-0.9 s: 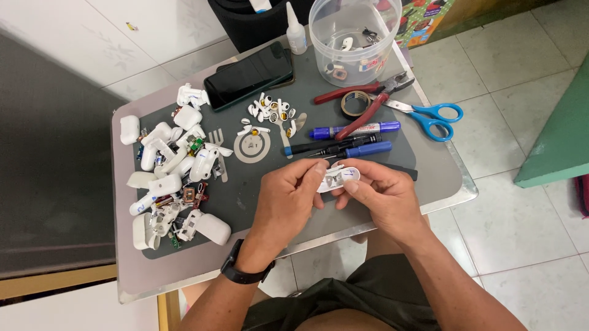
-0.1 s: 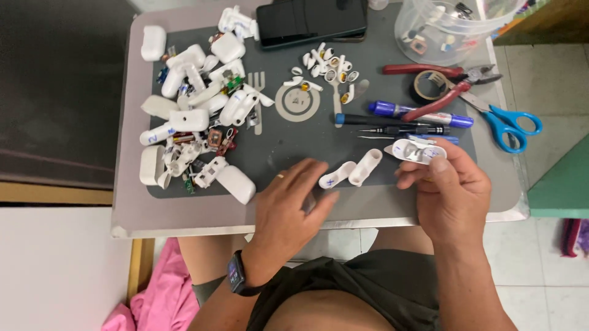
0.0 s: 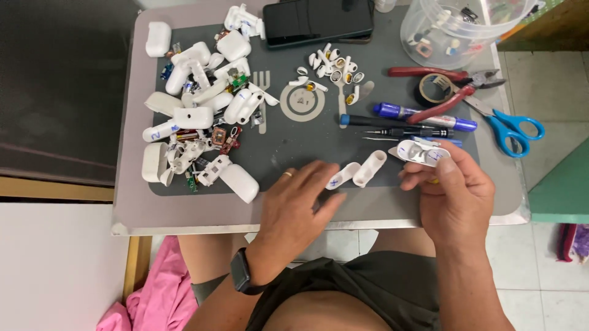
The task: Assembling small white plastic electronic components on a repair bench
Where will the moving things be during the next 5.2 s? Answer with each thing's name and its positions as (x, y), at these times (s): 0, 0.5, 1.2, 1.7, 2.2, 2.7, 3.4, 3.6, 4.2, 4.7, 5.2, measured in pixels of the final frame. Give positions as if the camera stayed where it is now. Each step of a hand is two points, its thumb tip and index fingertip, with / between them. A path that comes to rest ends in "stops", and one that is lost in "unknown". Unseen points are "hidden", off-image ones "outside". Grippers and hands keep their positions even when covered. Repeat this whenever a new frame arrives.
white earbud case lid with metal hinge: (423, 154) (412, 156) (417, 158) (410, 160) (407, 160) (407, 160) (414, 160) (415, 160) (412, 159) (412, 157) (406, 159)
white plastic lid insert with blue X mark: (342, 176) (330, 161) (426, 161) (339, 158) (336, 159) (334, 150) (425, 164) (424, 165) (414, 165) (412, 163) (408, 166)
left hand: (338, 190)/(334, 170) (323, 177)/(325, 171) (411, 165)/(413, 167) (338, 166)/(337, 163) (334, 167)/(334, 161) (332, 165)/(338, 149) (407, 172)/(432, 165) (414, 171)/(438, 167) (409, 156)/(407, 144) (391, 152)/(397, 145) (386, 156)/(396, 138)
right hand: (442, 160)/(430, 145) (439, 161)/(423, 146) (442, 162)/(416, 152) (443, 163)/(424, 147) (439, 164)/(422, 149) (437, 164)/(417, 153) (439, 163)/(415, 153) (441, 164)/(415, 154) (440, 165)/(422, 151) stops

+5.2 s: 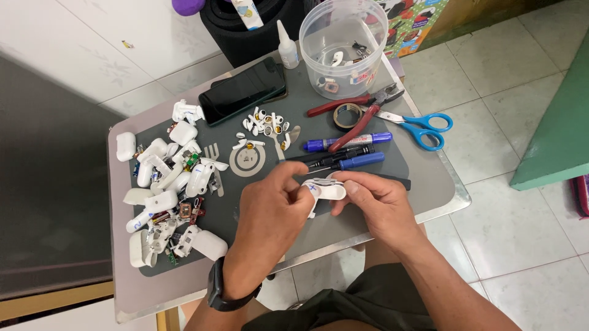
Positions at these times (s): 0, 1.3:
left hand: (300, 189)/(307, 172) (325, 195)/(328, 189)

